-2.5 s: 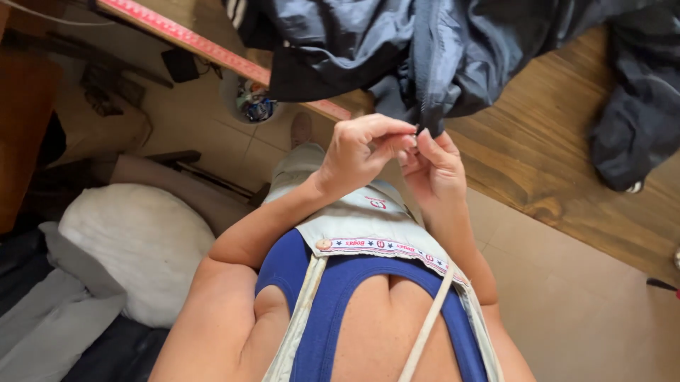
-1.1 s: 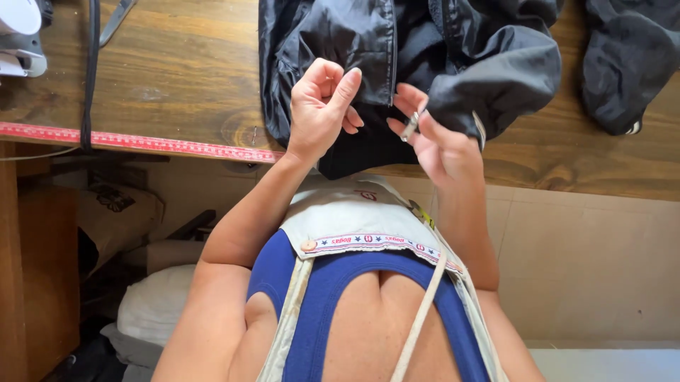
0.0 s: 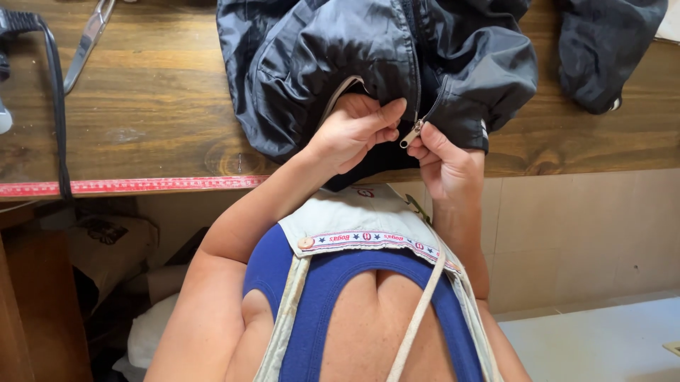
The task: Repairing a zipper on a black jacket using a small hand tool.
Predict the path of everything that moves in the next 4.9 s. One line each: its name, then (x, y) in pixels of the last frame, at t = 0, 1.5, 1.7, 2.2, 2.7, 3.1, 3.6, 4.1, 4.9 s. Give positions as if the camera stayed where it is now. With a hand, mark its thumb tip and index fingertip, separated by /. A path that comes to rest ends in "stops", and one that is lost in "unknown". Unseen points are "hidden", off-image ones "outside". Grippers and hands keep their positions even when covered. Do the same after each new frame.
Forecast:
black jacket: (382, 69) (380, 57) stops
left hand: (403, 103)/(394, 124) (403, 92)/(403, 105) (403, 92)/(404, 106) (402, 103)/(403, 106) (390, 76)/(391, 83) (399, 101)/(394, 109) (398, 105)/(391, 114) (395, 104)/(389, 110) (401, 111)/(393, 119)
right hand: (425, 129)/(429, 125) (425, 112)/(425, 113) (425, 112)/(425, 113) (423, 112)/(423, 113) (425, 110)/(429, 107) (417, 105)/(416, 107) stops

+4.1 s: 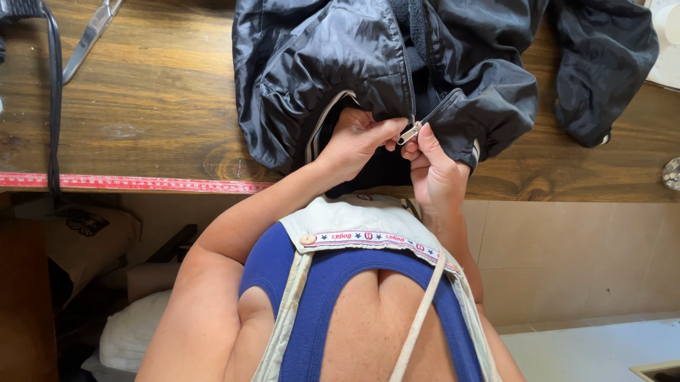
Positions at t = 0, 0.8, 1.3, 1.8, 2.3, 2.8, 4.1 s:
black jacket: (388, 72) (387, 73) (385, 74) (388, 76) (389, 80) (389, 84) (385, 110)
left hand: (400, 124)/(393, 130) (407, 132)/(398, 140) (405, 117)/(399, 142) (404, 132)/(396, 149) (407, 129)/(400, 154) (404, 138)/(399, 159) (398, 200)/(388, 215)
right hand: (425, 125)/(421, 129) (421, 126)/(420, 133) (414, 127)/(415, 128) (420, 136)/(426, 136) (402, 169)/(435, 152) (412, 153)/(432, 137) (430, 167)/(423, 173)

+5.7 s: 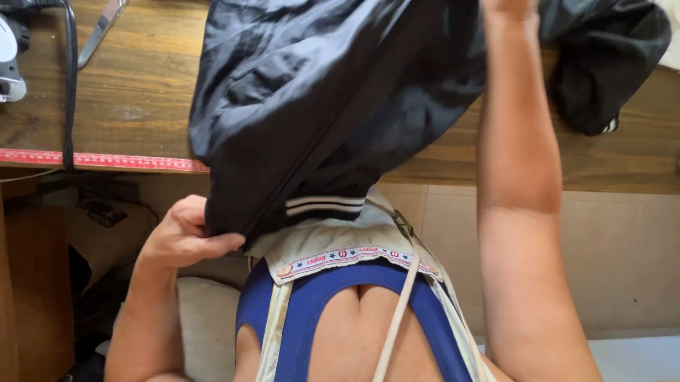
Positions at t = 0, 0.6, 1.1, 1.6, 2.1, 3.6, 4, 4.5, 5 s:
black jacket: (351, 95) (332, 68) (317, 27) (305, 12) (293, 3) outside outside outside outside
left hand: (237, 235)/(220, 240) (280, 89)/(272, 70) (418, 87)/(429, 21) (407, 39)/(411, 18) (407, 20)/(413, 29) (384, 11)/(386, 8) (389, 14)/(394, 18) (395, 22)/(398, 27) (391, 15)/(397, 19)

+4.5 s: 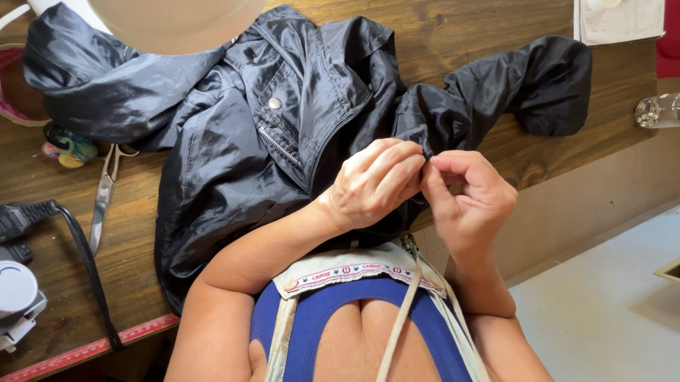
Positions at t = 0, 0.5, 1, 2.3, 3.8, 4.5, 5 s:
left hand: (424, 162)/(425, 161) (425, 166)/(429, 164) (429, 163)/(434, 160) (401, 139)/(405, 139) (408, 135)/(416, 128) (397, 117)/(399, 121) (397, 126)/(404, 127)
right hand: (432, 159)/(435, 164) (434, 162)/(440, 158) (438, 165)/(451, 168) (411, 148)/(417, 145) (424, 137)/(421, 143) (395, 233)/(395, 217) (348, 255)/(366, 267)

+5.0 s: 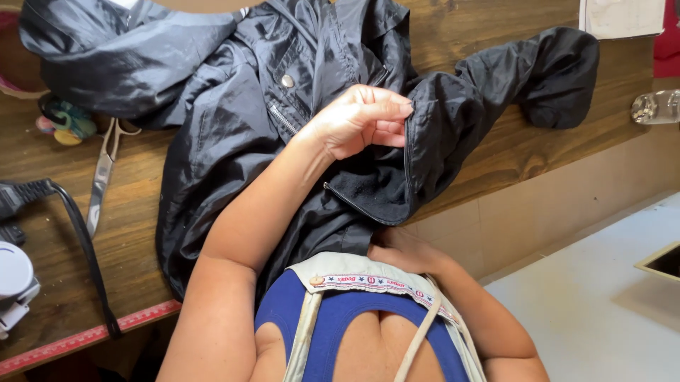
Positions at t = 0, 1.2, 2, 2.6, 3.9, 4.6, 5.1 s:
yellow-green thread snips on a cord: hidden (447, 139) (443, 137) (429, 138) (436, 127) (449, 114) (447, 119)
left hand: (407, 109)/(414, 111) (414, 112)/(418, 120) (410, 115)/(417, 120) (411, 113)/(413, 124) (417, 114)/(418, 124) (413, 111)/(422, 123) (413, 123)/(413, 126)
right hand: (353, 241)/(370, 253) (440, 139)/(432, 128) (441, 138)/(438, 125) (438, 142)/(431, 131) (446, 134)/(441, 125) (428, 115)/(439, 120) (428, 124)/(434, 124)

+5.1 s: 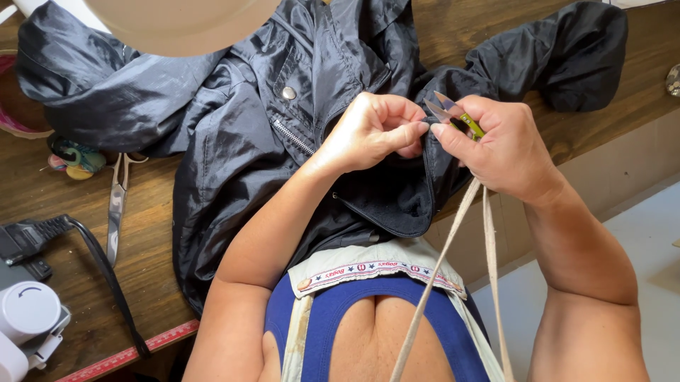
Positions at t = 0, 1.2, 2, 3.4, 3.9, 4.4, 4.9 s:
yellow-green thread snips on a cord: (460, 119) (467, 133) (468, 131) (499, 153) (509, 164) (495, 191) (493, 223)
left hand: (424, 129)/(424, 131) (427, 121)/(430, 130) (426, 119)/(431, 124) (440, 161)/(438, 150) (449, 159)/(452, 148) (451, 159)/(454, 155) (448, 179)/(452, 168)
right hand: (440, 128)/(447, 127) (460, 138)/(462, 129) (461, 138)/(462, 133) (454, 136)/(455, 133) (458, 154)/(461, 158) (450, 170)/(457, 170) (469, 167)/(467, 174)

